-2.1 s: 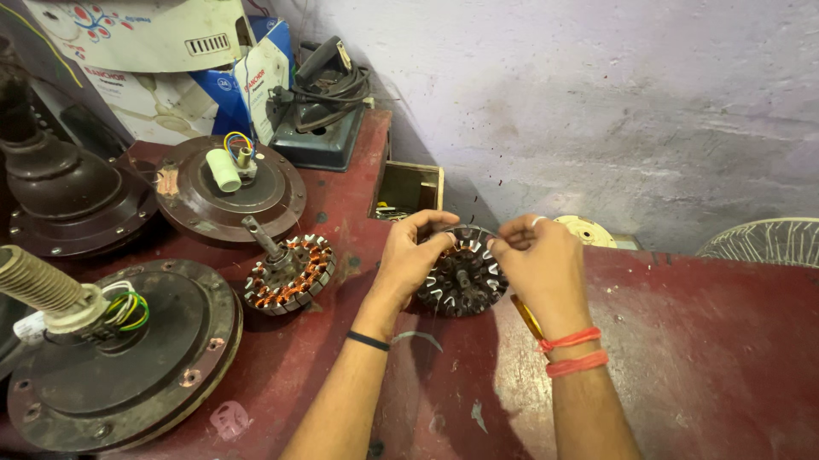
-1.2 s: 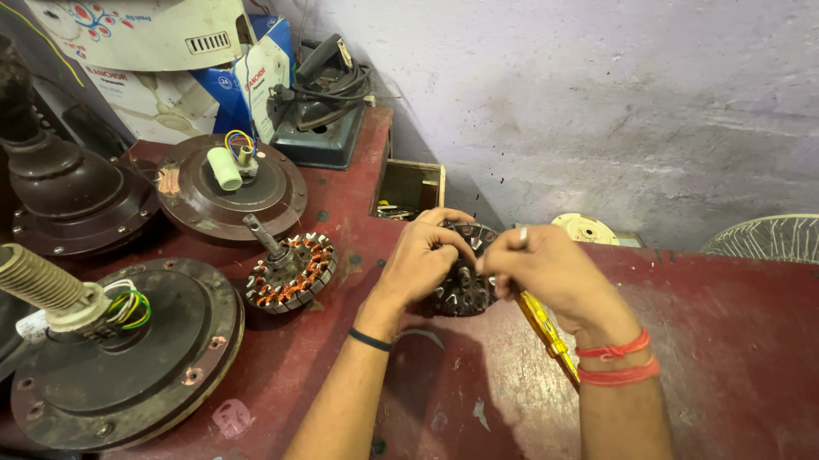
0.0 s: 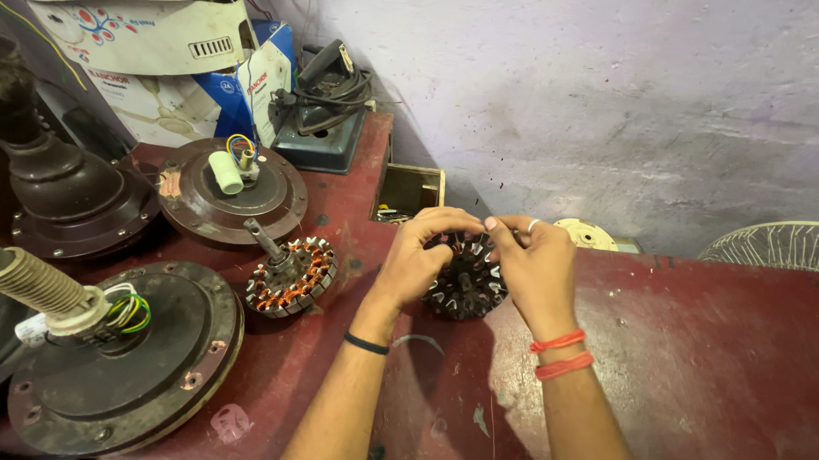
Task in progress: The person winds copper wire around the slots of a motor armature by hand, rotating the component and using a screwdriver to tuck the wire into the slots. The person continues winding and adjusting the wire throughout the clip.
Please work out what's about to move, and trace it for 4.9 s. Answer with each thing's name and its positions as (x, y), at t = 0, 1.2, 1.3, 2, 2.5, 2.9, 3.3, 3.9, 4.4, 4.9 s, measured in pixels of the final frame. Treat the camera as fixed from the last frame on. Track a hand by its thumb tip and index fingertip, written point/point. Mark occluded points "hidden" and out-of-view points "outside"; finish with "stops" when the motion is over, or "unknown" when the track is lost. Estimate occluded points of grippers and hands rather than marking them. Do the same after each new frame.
thin copper wire: (486, 230) (480, 243) (478, 243) (470, 253) (468, 258) (468, 256) (475, 279) (465, 291) (416, 343) (432, 342)
left hand: (446, 254)/(475, 230) (458, 240)/(469, 246) (461, 243)/(468, 247) (448, 231)/(459, 242) (432, 214)/(454, 233) (441, 216)/(462, 235) (458, 233)/(468, 247) (463, 253)/(469, 251) (465, 257)/(465, 246) (464, 254)/(465, 233)
right hand: (493, 224)/(492, 226) (488, 238)/(493, 243) (487, 236)/(493, 240) (486, 243)/(491, 243) (487, 254)/(488, 252) (484, 254)/(487, 253) (485, 283)/(486, 287) (470, 301)/(474, 305) (427, 350)/(426, 352) (476, 257)/(476, 228)

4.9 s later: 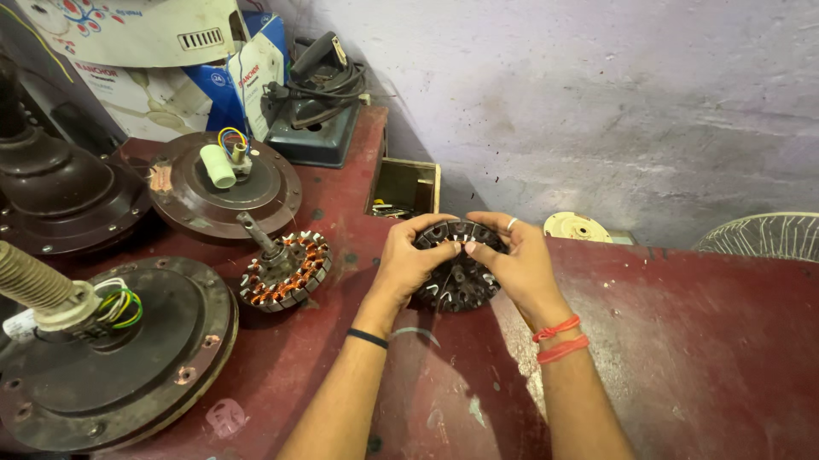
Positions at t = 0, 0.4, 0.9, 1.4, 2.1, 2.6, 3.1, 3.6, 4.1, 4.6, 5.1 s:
dark round motor armature: (458, 266) (458, 266) (465, 261) (464, 254) (467, 283) (448, 278) stops
thin copper wire: (426, 331) (439, 330) (456, 328) (456, 328) (455, 324) (455, 322) (443, 339) (445, 347) (441, 354) (443, 367) (441, 400)
left hand: (458, 246)/(459, 225) (455, 248)/(455, 227) (443, 242)/(451, 240) (444, 233)/(448, 237) (439, 253)/(440, 260) (450, 325)/(447, 326) (439, 340)/(424, 328) (452, 354)/(446, 354) (435, 364)/(421, 346) (449, 378)/(417, 339) (425, 442)/outside
right hand: (470, 249)/(470, 220) (464, 243)/(467, 220) (485, 249)/(494, 214) (489, 249)/(499, 211) (493, 272)/(502, 237) (469, 276)/(464, 249) (465, 282)/(450, 260) stops

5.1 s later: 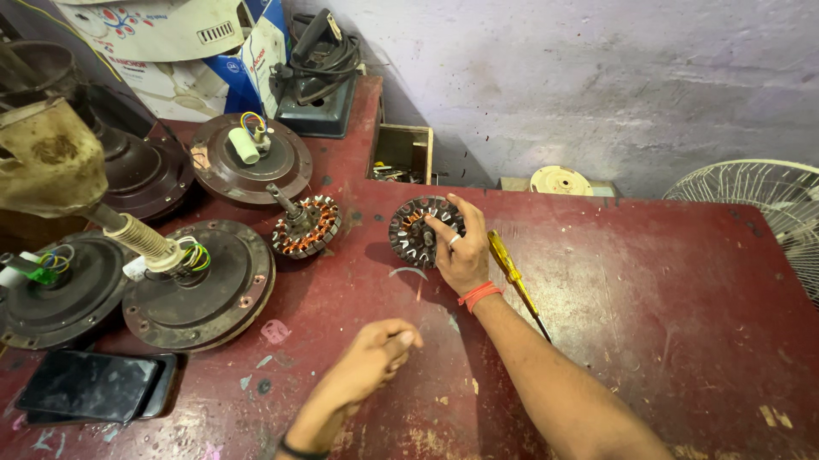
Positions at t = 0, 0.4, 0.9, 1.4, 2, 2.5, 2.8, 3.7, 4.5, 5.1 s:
dark round motor armature: (424, 231) (423, 231) (430, 223) (427, 227) (441, 230) stops
thin copper wire: (420, 307) (423, 299) (427, 289) (433, 240) (445, 305) (444, 302) (434, 291) (441, 294) (462, 239) (424, 285)
left hand: (412, 335)/(419, 347) (385, 397)/(390, 389) (420, 238)/(431, 220) (422, 219)/(421, 212) (434, 209)/(430, 202) (425, 205)/(429, 184) (424, 202)/(426, 186) (427, 209)/(425, 215) (435, 214)/(430, 192) (436, 212)/(430, 193)
right hand: (440, 231)/(427, 216) (438, 233)/(430, 219) (439, 253)/(433, 242) (432, 229)/(432, 233) (438, 171)/(444, 175) (436, 178)/(440, 183) (446, 201)/(454, 189) (449, 213)/(447, 213) (470, 239)/(466, 240) (420, 307)/(417, 310)

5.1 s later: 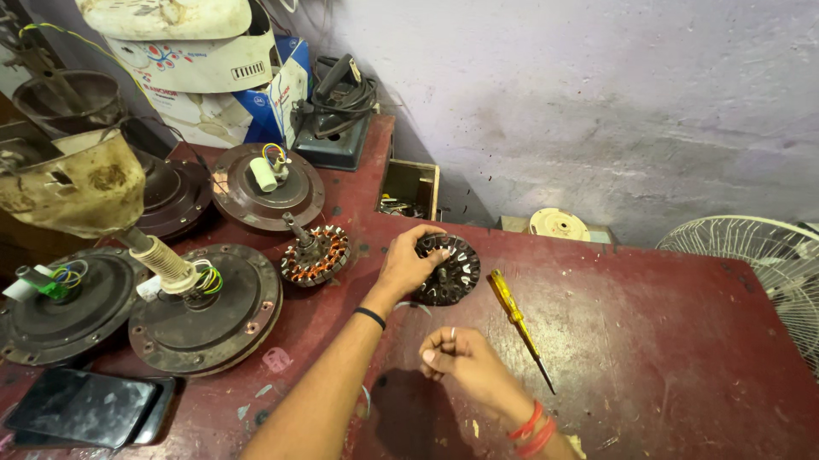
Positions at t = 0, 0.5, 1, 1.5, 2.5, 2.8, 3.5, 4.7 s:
thin copper wire: (431, 326) (444, 260) (428, 303) (426, 315) (422, 337) (425, 323) (418, 338) (440, 315)
left hand: (446, 253)/(441, 234) (442, 251)/(439, 234) (443, 252)/(437, 236) (443, 254)/(439, 238) (425, 269)/(439, 266) (422, 263)/(438, 232) (431, 245)/(443, 229) (436, 249)/(443, 243)
right hand: (428, 349)/(424, 351) (449, 253)/(450, 256) (427, 330)/(422, 332) outside (467, 242)/(463, 243) (462, 214)/(460, 216) (462, 243)/(462, 246) (453, 267)/(455, 267)

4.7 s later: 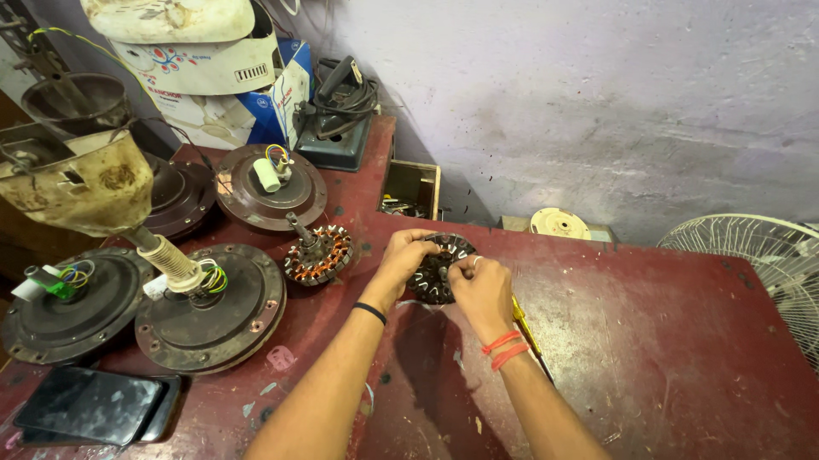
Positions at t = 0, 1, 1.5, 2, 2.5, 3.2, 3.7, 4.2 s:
thin copper wire: (442, 313) (439, 324) (445, 322) (451, 321) (458, 261) (433, 310) (445, 257) (428, 310)
left hand: (436, 248)/(444, 241) (442, 257)/(443, 238) (424, 254)/(438, 220) (436, 253)/(442, 221) (430, 250)/(446, 234) stops
right hand: (454, 266)/(456, 265) (446, 341)/(445, 344) (494, 276)/(500, 267) (465, 253)/(467, 258) (480, 263)/(483, 270) (427, 346)/(428, 354) (452, 251)/(445, 270) (419, 341)/(422, 349)

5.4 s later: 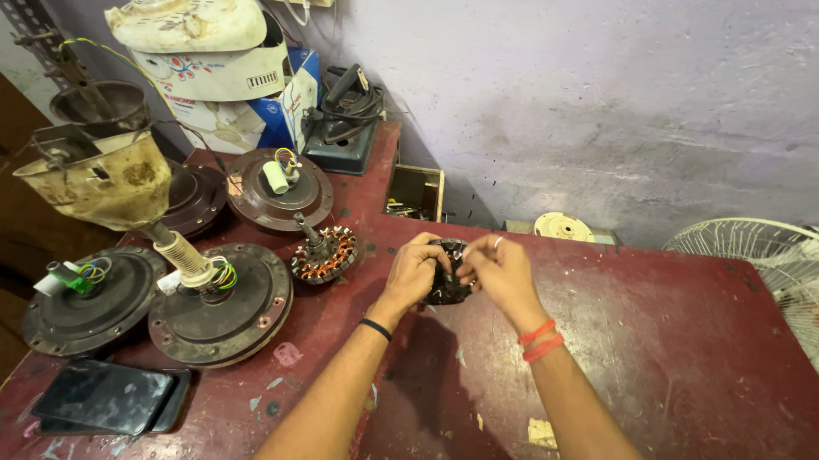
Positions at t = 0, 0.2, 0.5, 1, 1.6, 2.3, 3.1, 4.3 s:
thin copper wire: (458, 273) (464, 241) (455, 329) (456, 327) (461, 257) (451, 302) hidden (442, 270)
left hand: (431, 263)/(447, 264) (440, 253)/(443, 241) (443, 254)/(453, 235) (436, 246)/(442, 231) (441, 250)/(444, 242) (441, 253)/(441, 240) (443, 252)/(439, 237) (435, 263)/(451, 256)
right hand: (467, 254)/(462, 257) (468, 231)/(467, 235) (463, 228)/(463, 234) (468, 242)/(466, 245) (469, 248)/(468, 250) (456, 312)/(459, 320) (450, 252)/(454, 229) (449, 270)/(457, 270)

